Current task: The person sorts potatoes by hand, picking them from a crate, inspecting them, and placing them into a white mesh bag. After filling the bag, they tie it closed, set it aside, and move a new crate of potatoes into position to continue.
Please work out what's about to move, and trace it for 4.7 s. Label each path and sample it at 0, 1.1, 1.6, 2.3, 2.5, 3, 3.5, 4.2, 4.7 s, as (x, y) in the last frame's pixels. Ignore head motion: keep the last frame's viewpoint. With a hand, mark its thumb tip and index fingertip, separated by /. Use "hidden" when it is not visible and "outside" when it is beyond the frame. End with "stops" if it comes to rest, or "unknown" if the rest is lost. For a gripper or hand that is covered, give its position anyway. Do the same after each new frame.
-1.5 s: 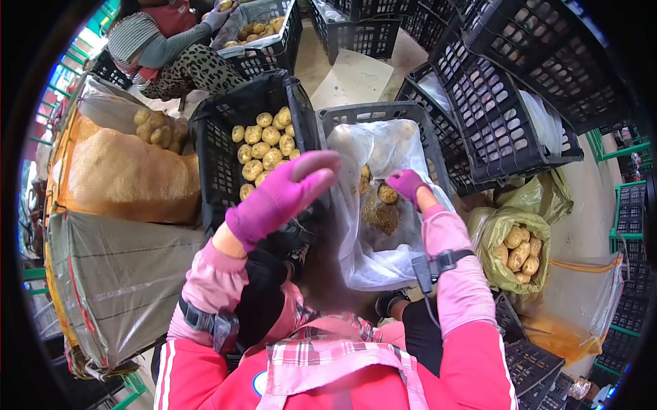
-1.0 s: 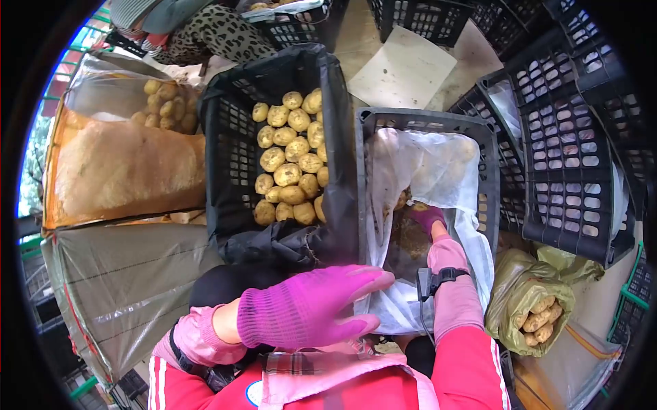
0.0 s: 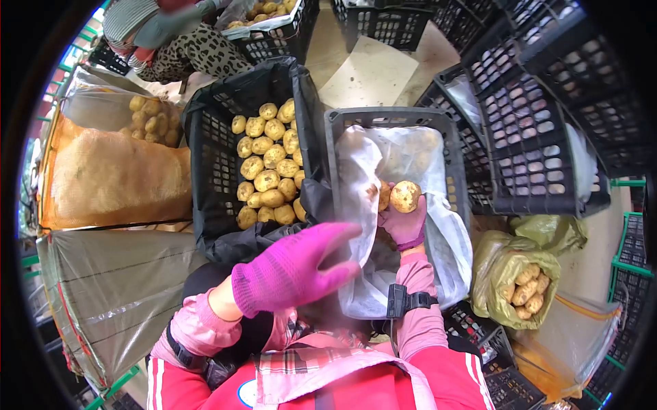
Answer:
round yellow potato with brown marks: (404, 196) (428, 269) (412, 269) (406, 291) (407, 266) (409, 280) (402, 287) (389, 274) (236, 159)
oval tan potato: (382, 196) (387, 300) (374, 307) (369, 322) (372, 309) hidden hidden (372, 311) (374, 272)
left hand: (348, 271)/(355, 228) (407, 258)/(417, 217) (392, 264)/(411, 228) (392, 277)/(415, 267) (396, 274)/(401, 228) (392, 291)/(400, 227) (391, 302)/(396, 230) (399, 293)/(396, 227) (252, 160)/(278, 166)
right hand: (425, 196)/(392, 184) (448, 281)/(456, 212) (459, 255)/(437, 222) (424, 289)/(430, 232) (445, 261)/(433, 213) (400, 272)/(416, 225) (445, 262)/(422, 227) (445, 252)/(431, 219) (401, 287)/(396, 232)

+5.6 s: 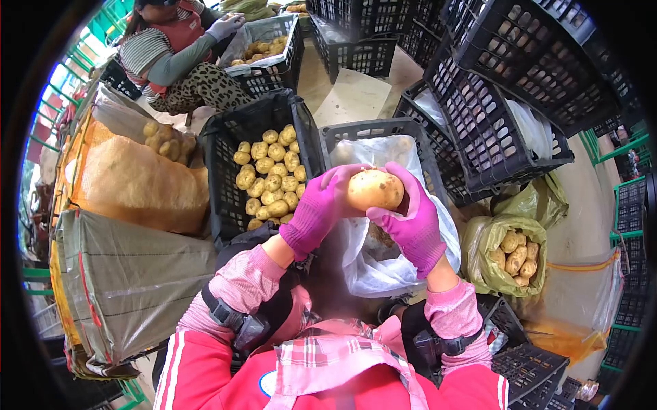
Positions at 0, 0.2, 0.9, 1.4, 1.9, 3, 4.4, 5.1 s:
oval tan potato: (375, 191) (378, 190) (383, 197) (382, 208) hidden hidden hidden hidden
white mesh liner bag: (390, 225) (390, 225) (390, 225) (390, 225) (390, 225) (385, 177) (388, 205) (388, 205)
smooth oblong yellow potato: hidden hidden hidden hidden hidden hidden (427, 158) (392, 179)
yellow potato with dark spots: hidden hidden hidden hidden hidden (345, 150) (394, 155) (360, 213)
left hand: (368, 191)/(363, 164) (368, 195)/(369, 169) (375, 225)/(380, 168) (378, 234)/(378, 181) (319, 188)/(321, 182) (336, 143)/(332, 121) (361, 141)/(364, 136) (363, 152)/(394, 188)
right hand: (366, 217)/(391, 166) (365, 220)/(394, 161) (395, 184)/(392, 168) (397, 184)/(388, 182) (389, 192)/(390, 190) (339, 155)/(357, 144) (449, 149)/(408, 142) (413, 174)/(403, 156)

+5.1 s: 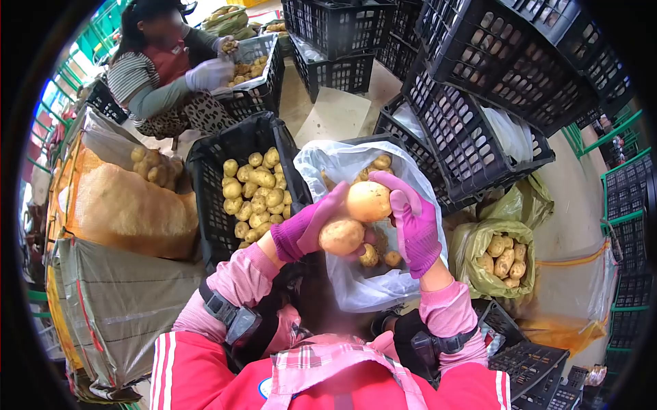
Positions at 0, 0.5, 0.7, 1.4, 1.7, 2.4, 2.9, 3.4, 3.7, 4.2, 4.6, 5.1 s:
smooth oblong yellow potato: (370, 201) (262, 183) hidden hidden hidden hidden hidden hidden hidden hidden hidden hidden
yellow potato with dark spots: (342, 236) (274, 206) (311, 208) (351, 205) (362, 203) (376, 203) (372, 206) (374, 199) (373, 206) hidden hidden hidden
large speckled potato: (369, 255) (369, 255) (369, 255) (369, 255) (369, 255) (369, 255) (369, 255) (369, 255) (369, 255) (369, 255) (367, 239) (365, 209)
left hand: (340, 178)/(374, 209) (258, 181)/(281, 190) (291, 178)/(320, 183) (337, 183)/(348, 179) (348, 185)/(362, 185) (357, 182)/(375, 182) (360, 190)/(368, 175) (378, 216)/(375, 176) (376, 222)/(372, 183) (290, 192)/(290, 183) (340, 209)/(333, 187) (365, 236)/(346, 190)
right hand: (388, 196)/(379, 178) (375, 207)/(373, 189) (341, 224)/(347, 198) (356, 220)/(361, 184) (354, 220)/(364, 183) (364, 222)/(386, 176) (360, 224)/(387, 179) (381, 205)/(385, 175) (392, 194)/(381, 184) (381, 201)/(381, 193) (359, 254)/(363, 242) (360, 219)/(361, 183)

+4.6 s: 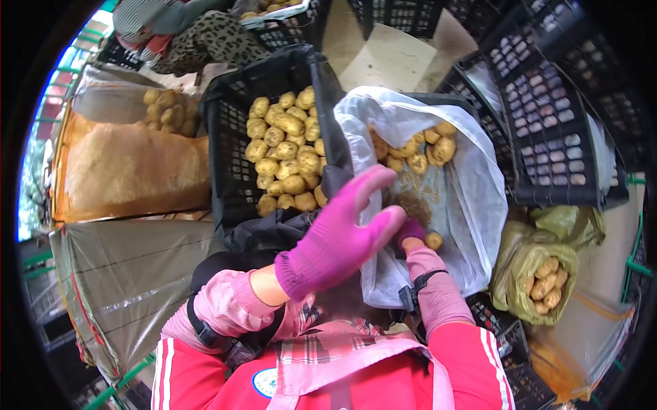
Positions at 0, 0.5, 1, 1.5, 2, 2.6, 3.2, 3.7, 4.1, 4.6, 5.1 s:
large speckled potato: (417, 250) (429, 223) (457, 257) (356, 190) hidden hidden hidden hidden hidden hidden hidden
small blemished potato: (433, 241) (433, 241) (433, 241) (433, 241) (433, 241) (429, 204) (425, 205) (419, 206) (410, 320) (438, 255) (424, 264)
pale yellow potato: hidden hidden hidden hidden hidden hidden hidden (409, 173) (399, 228) (310, 160) hidden
left hand: (393, 216)/(388, 175) (420, 265)/(407, 185) (441, 281)/(469, 215) (372, 209)/(365, 174) (400, 265)/(414, 224) (430, 264)/(438, 221) (435, 245)/(443, 209) (404, 262)/(402, 202) (400, 275)/(402, 192) (297, 155)/(315, 156) (411, 245)/(427, 230)
right hand: (397, 228)/(403, 214) (420, 240)/(431, 176) (487, 234)/(484, 208) (449, 220)/(434, 210) (435, 218)/(442, 214) (424, 200)/(422, 200) (369, 174)/(370, 163) (404, 185)/(406, 160) (419, 271)/(420, 197) (459, 215)/(430, 198) (455, 248)/(450, 194)

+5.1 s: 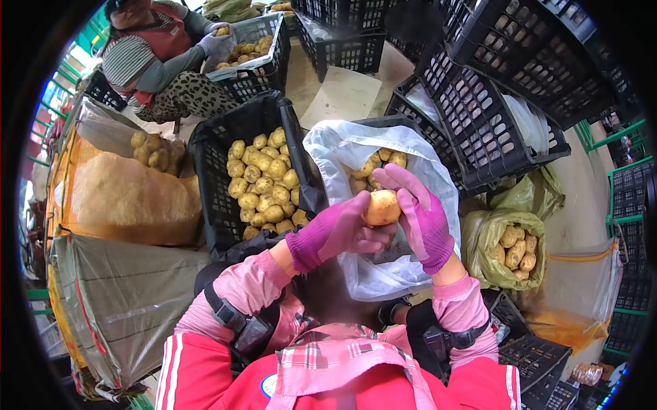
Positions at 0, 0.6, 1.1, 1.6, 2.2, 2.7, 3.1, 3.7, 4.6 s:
small blemished potato: (381, 207) (205, 304) (76, 353) hidden hidden hidden hidden hidden hidden
large dirt-patched potato: hidden hidden hidden hidden hidden hidden hidden (382, 162) (416, 190)
left hand: (371, 203)/(384, 202) (352, 203)/(338, 159) (67, 309)/(67, 279) (340, 160)/(345, 146) (323, 144)/(324, 138) (327, 136)/(331, 132) (335, 139)/(338, 133) (351, 175)/(345, 159) (390, 200)/(405, 201)
right hand: (399, 192)/(390, 167) (401, 178)/(388, 169) (406, 194)/(397, 183) (394, 199)/(397, 193) (366, 190)/(380, 173) (350, 201)/(358, 186) (343, 197)/(352, 192) (381, 174)/(372, 156) (405, 218)/(414, 166)

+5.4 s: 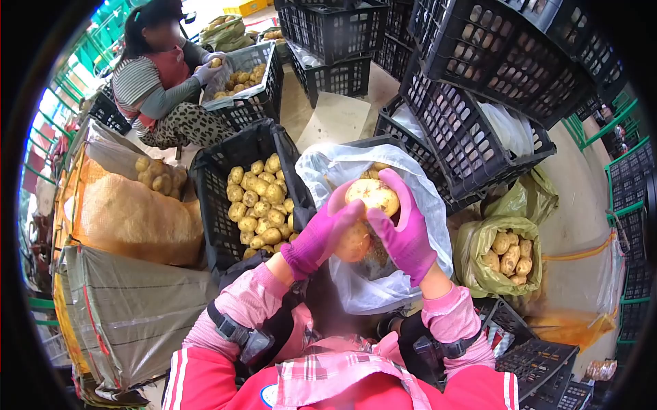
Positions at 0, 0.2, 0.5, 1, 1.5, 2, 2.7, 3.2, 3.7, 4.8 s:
large dirt-patched potato: (372, 199) (371, 205) (364, 205) (362, 209) (358, 209) (360, 209) (361, 212) (364, 211) (366, 213) (249, 212)
left hand: (360, 199)/(363, 184) (365, 212)/(358, 180) (364, 219)/(352, 178) (366, 226)/(355, 183) (359, 228)/(349, 185) (360, 229)/(351, 177) (359, 237)/(348, 185) (361, 237)/(355, 186) (360, 237)/(362, 188) (256, 218)/(233, 202)
right hand: (381, 202)/(378, 184) (397, 194)/(386, 181) (379, 203)/(381, 181) (384, 201)/(378, 184) (383, 208)/(375, 191) (387, 210)/(376, 192) (377, 224)/(376, 193) (370, 228)/(377, 189) (370, 229)/(373, 189) (378, 220)/(373, 200)

